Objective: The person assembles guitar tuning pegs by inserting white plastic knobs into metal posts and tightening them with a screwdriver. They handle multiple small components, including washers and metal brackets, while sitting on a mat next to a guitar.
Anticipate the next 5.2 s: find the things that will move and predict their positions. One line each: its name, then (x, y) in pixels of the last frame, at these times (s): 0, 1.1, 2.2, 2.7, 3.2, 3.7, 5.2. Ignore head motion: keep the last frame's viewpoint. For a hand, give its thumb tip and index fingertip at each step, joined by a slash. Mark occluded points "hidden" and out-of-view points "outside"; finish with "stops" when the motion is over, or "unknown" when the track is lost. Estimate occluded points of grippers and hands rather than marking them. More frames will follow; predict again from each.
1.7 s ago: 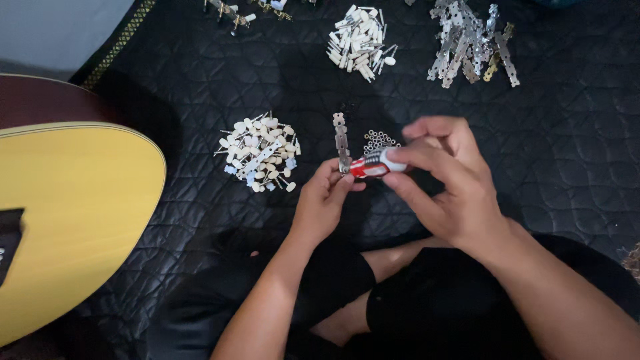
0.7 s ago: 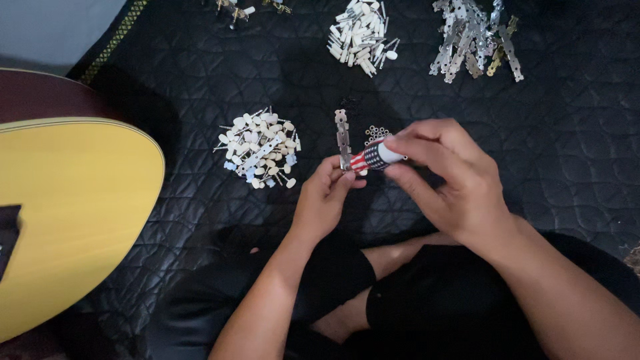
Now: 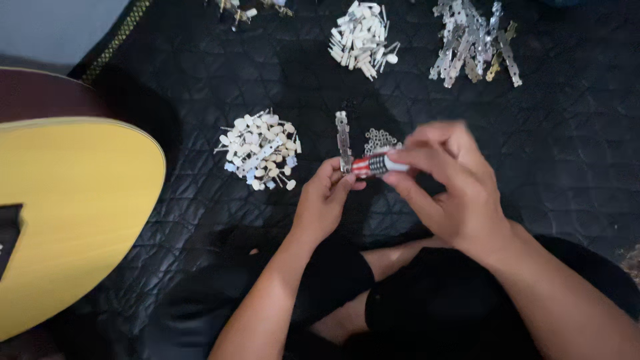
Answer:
right hand: (392, 173)/(392, 151) (392, 173)/(388, 154) (392, 184)/(399, 172) (395, 181)/(407, 145) (401, 175)/(390, 153) (393, 185)/(390, 164) (391, 179)/(386, 157)

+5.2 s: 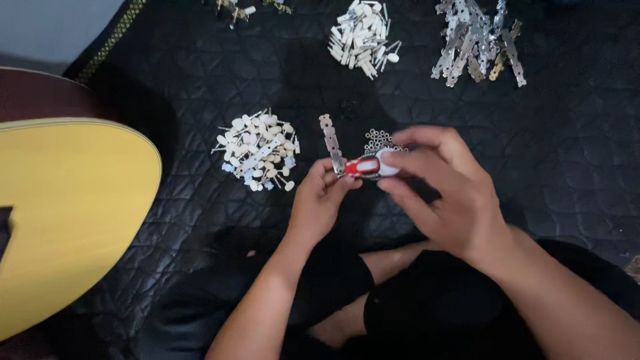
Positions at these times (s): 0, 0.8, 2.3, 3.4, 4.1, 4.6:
right hand: (391, 181)/(385, 158) (396, 178)/(388, 149) (390, 184)/(390, 160) (403, 168)/(387, 154) (387, 183)/(389, 157) (397, 177)/(389, 156)

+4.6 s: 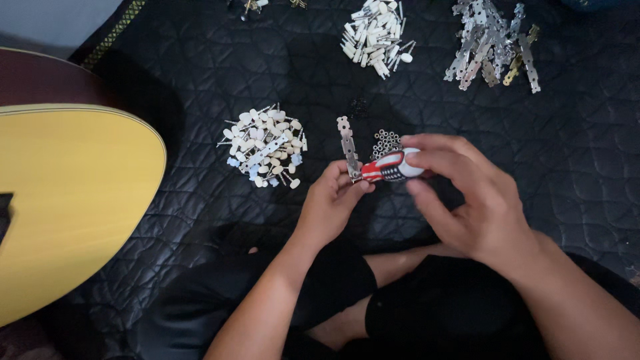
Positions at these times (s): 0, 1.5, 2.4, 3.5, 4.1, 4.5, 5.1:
right hand: (414, 181)/(407, 159) (410, 182)/(410, 158) (416, 182)/(407, 157) (408, 185)/(406, 161) (408, 184)/(411, 163) (414, 179)/(412, 159) (420, 176)/(422, 141)

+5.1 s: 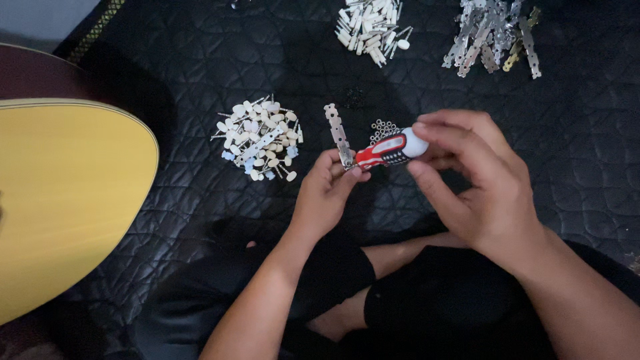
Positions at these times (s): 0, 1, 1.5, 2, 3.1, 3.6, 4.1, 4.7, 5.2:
stars-and-stripes handled screwdriver: (387, 150) (382, 157) (380, 160) (389, 157) (390, 152) (385, 167) (382, 164) (381, 161) (381, 154)
metal tuner bracket with white knob: (339, 136) (338, 136) (337, 135) (336, 134) (342, 149) (343, 157) (336, 154) stops
left hand: (359, 170)/(356, 159) (352, 167)/(355, 156) (353, 167)/(355, 155) (352, 168)/(353, 155) (348, 175)/(352, 169) (341, 183)/(346, 176) (331, 177)/(338, 169) stops
right hand: (417, 166)/(418, 130) (416, 166)/(406, 146) (404, 177)/(403, 152) (408, 172)/(407, 141) (410, 163)/(395, 138) (400, 174)/(385, 162) (398, 172)/(386, 158) (394, 169)/(389, 152) (393, 155)/(387, 139)

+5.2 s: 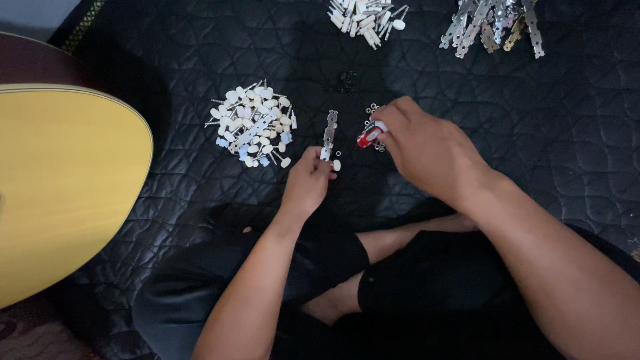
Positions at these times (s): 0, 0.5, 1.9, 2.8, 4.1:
stars-and-stripes handled screwdriver: (370, 135) (364, 135) (371, 150) (427, 123) (435, 130)
metal tuner bracket with white knob: (329, 137) (329, 137) (330, 137) (323, 131) (308, 119)
left hand: (326, 162)/(332, 156) (325, 161)/(333, 156) (325, 162)/(333, 155) (319, 158)/(325, 146) (311, 147)/(312, 134)
right hand: (382, 136)/(376, 120) (378, 148)/(374, 135) (386, 155)/(384, 146) (452, 127)/(456, 127) (345, 164)/(348, 163)

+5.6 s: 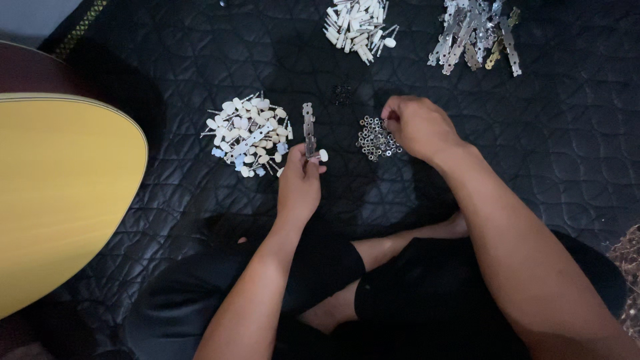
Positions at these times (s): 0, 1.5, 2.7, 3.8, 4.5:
right hand: (388, 124)/(389, 120) (395, 119)/(392, 117) (387, 148)/(388, 146) (390, 142)/(394, 138) (381, 113)/(379, 104)

